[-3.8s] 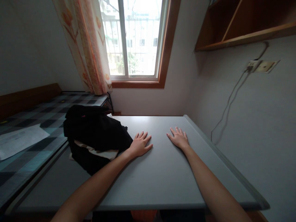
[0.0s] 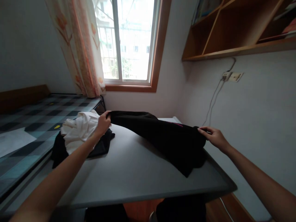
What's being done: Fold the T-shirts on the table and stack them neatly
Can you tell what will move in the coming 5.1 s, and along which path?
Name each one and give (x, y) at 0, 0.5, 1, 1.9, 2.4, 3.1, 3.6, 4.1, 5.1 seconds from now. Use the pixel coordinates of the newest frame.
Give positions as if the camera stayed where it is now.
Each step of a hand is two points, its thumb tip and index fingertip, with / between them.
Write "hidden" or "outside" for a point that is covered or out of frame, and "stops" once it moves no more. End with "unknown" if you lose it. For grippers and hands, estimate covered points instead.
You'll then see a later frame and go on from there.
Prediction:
black T-shirt with pink lettering: (164, 137) (155, 148) (155, 128) (159, 157) (156, 146) (156, 151) (154, 110) (156, 146) (153, 161)
left hand: (112, 116)/(115, 113) (114, 131)/(113, 133) unknown
right hand: (196, 130)/(196, 131) (179, 137)/(182, 140) (182, 112)/(181, 112) (176, 137)/(173, 130) (194, 124)/(195, 125) (186, 148)/(183, 144) (200, 95)/(203, 90) (186, 95)/(187, 90) (173, 129)/(174, 127)

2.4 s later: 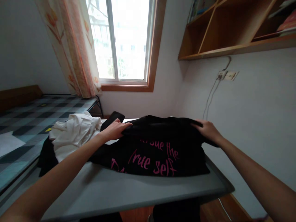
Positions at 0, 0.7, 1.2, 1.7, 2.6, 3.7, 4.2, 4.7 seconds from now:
black T-shirt with pink lettering: (153, 148) (152, 153) (150, 110) (152, 148) (150, 163) (149, 156) stops
left hand: (125, 135)/(132, 128) (124, 134)/(125, 131) (124, 99)/(124, 93) (124, 105)/(122, 104) (119, 127)/(116, 126) (133, 126)/(133, 124) (115, 124)/(114, 121) (125, 127)/(126, 124)
right hand: (191, 124)/(192, 125) (183, 149)/(180, 145) (197, 95)/(200, 89) (183, 94)/(183, 89) (170, 129)/(171, 127) (163, 126)/(163, 121) (184, 129)/(186, 133) (180, 125)/(181, 126)

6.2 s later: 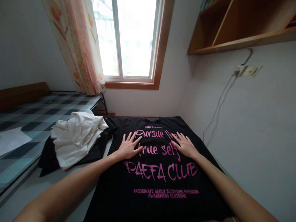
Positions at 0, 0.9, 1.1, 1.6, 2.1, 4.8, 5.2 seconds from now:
black T-shirt with pink lettering: (158, 164) (159, 172) stops
white T-shirt: (79, 136) (79, 136) (73, 135) (78, 123) hidden (129, 140) (131, 134)
left hand: (142, 147)/(141, 137) (108, 131)/(109, 123) (98, 128)/(98, 116) (70, 98)/(65, 95) unknown

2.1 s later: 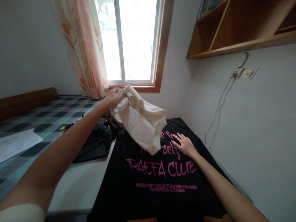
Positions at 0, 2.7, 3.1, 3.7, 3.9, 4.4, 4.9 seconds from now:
white T-shirt: hidden (131, 138) (134, 132) (137, 141) (142, 139) (144, 129) (150, 126)
right hand: (172, 142)/(173, 135) (146, 147)/(150, 149) unknown

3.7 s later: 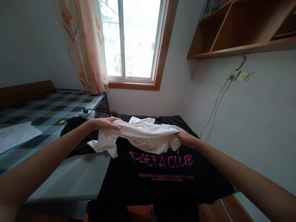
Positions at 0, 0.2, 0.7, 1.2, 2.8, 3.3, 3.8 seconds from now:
white T-shirt: (141, 134) (146, 132) (147, 123) (153, 121) (159, 163) (160, 163) (158, 153)
left hand: (119, 132)/(123, 129) (119, 133)/(118, 132) (127, 124)/(126, 122) (131, 125)/(129, 122) (130, 124)/(129, 121) (134, 129)/(133, 129) (135, 121)/(142, 118)
right hand: (168, 133)/(166, 133) (171, 131)/(166, 130) (180, 119)/(184, 118) (176, 120)/(176, 117) (193, 125)/(194, 124) (176, 126)/(173, 125) (175, 118)/(175, 119)

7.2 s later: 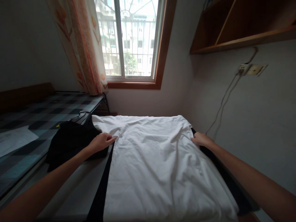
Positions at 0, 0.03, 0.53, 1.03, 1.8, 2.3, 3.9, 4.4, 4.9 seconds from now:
white T-shirt: (160, 162) (160, 162) (161, 164) (164, 165) (167, 168) (164, 175) (156, 159) stops
charcoal T-shirt with grey print: (74, 141) (74, 141) (74, 141) (74, 141) (74, 141) (74, 141) (79, 141) (41, 82) (142, 136)
left hand: (117, 138)/(109, 144) (119, 140)/(109, 147) (124, 149)/(119, 148) (121, 153)/(113, 155) (108, 176)/(109, 165) (97, 192)/(102, 170) (77, 120)/(73, 120) (80, 93)/(84, 101) (130, 96)/(131, 98)
right hand: (189, 138)/(193, 140) (189, 138)/(193, 140) (196, 151)/(197, 152) (216, 164)/(214, 163) (256, 204)/(244, 199) (265, 213)/(275, 219) (166, 135)/(165, 132) (166, 135)/(164, 133) (182, 128)/(174, 134)

